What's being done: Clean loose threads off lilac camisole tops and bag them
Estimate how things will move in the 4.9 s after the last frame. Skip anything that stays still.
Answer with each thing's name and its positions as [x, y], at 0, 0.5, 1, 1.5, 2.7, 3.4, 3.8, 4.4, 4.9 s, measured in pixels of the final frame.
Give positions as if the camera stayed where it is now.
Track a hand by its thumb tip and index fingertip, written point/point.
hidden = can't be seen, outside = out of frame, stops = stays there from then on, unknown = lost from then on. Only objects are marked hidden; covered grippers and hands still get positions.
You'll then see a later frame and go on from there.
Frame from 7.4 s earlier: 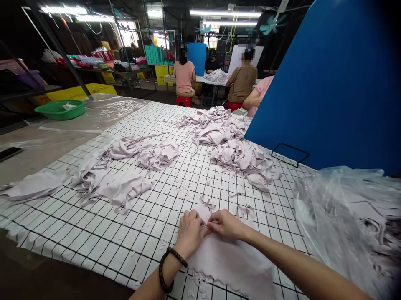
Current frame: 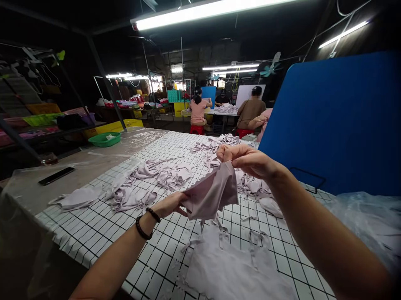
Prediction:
lilac camisole top: [213, 192] [201, 186] [216, 181] [234, 206] [254, 217] [242, 272] [241, 283] [235, 268] [234, 265]
left hand: [191, 197]/[197, 195] [181, 161]/[184, 158] [222, 167]/[224, 154] [225, 221]/[226, 216] [217, 206]/[216, 209] [191, 266]/[204, 265] [190, 282]/[202, 274] [283, 275]/[278, 266] [281, 274]/[274, 264]
right hand: [234, 166]/[235, 169] [235, 214]/[233, 220] [216, 173]/[209, 162] [236, 163]/[235, 163] [297, 224]/[295, 227] outside outside [254, 218]/[258, 219] [260, 207]/[264, 209]

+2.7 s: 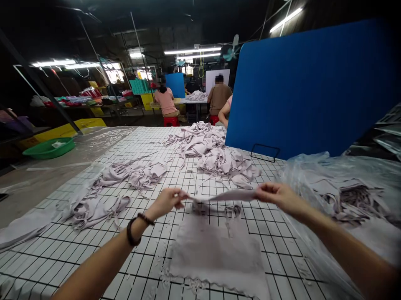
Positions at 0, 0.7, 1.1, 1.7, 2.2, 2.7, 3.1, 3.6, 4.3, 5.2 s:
lilac camisole top: [222, 197] [219, 247] [219, 257] [215, 245] [214, 243] [214, 243] [215, 244] [214, 244] [218, 256] [217, 256]
left hand: [188, 196]/[189, 198] [172, 259]/[185, 253] [172, 274]/[183, 263] [250, 237]/[248, 231] [249, 237]/[245, 230] [249, 237]/[244, 230] [248, 238]/[245, 230] [237, 221]/[247, 228] [237, 220]/[248, 220] [235, 218]/[246, 220]
right hand: [256, 193]/[255, 196] [274, 291]/[261, 280] outside/[264, 295] [227, 196]/[231, 197] [231, 185]/[234, 186] [238, 181]/[237, 178] [251, 186]/[250, 186] [242, 196]/[249, 201] [241, 239]/[242, 239] [241, 240]/[240, 246]

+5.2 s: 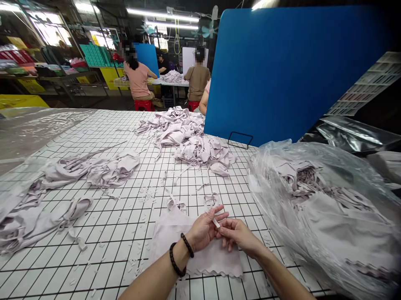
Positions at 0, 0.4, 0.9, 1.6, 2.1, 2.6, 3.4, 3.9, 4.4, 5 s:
left hand: [213, 208]/[223, 207] [212, 208]/[223, 207] [220, 219]/[218, 214] [212, 230]/[206, 226] stops
right hand: [219, 229]/[218, 233] [218, 231]/[220, 232] [220, 220]/[222, 217] [208, 222]/[210, 222] [209, 224]/[212, 226] [214, 224]/[216, 223] [210, 226]/[214, 225] [212, 222]/[219, 221] [210, 225]/[218, 226] [217, 222]/[224, 221]

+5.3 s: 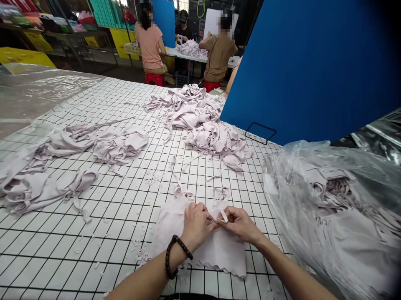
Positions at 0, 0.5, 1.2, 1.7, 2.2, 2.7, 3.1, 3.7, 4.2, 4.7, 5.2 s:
left hand: [221, 221]/[214, 221] [220, 222]/[214, 223] [218, 224]/[216, 222] [218, 223]/[216, 224] [217, 221]/[214, 228] [218, 223]/[216, 227] [218, 223]/[217, 224] [219, 222]/[216, 227] [217, 219]/[215, 223] [216, 224]/[214, 215] [187, 204]/[187, 199]
right hand: [220, 220]/[230, 223] [221, 223]/[226, 225] [222, 222]/[219, 225] [223, 226]/[220, 226] [226, 230]/[219, 227] [228, 230]/[220, 226] [227, 229]/[220, 228] [225, 228]/[218, 224] [228, 192]/[227, 196] [205, 178]/[213, 184] [172, 168]/[172, 170]

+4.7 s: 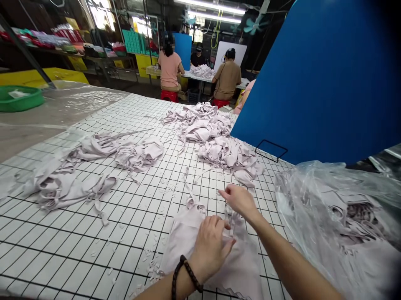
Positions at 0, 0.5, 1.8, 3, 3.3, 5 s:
left hand: [232, 240]/[230, 229] [201, 216]/[201, 211] [200, 221]/[203, 230] [199, 231]/[195, 229] [198, 232]/[194, 229] unknown
right hand: [219, 191]/[227, 198] [186, 178]/[187, 180] [200, 221]/[199, 224] [201, 226]/[199, 231] [201, 228]/[200, 232] unknown

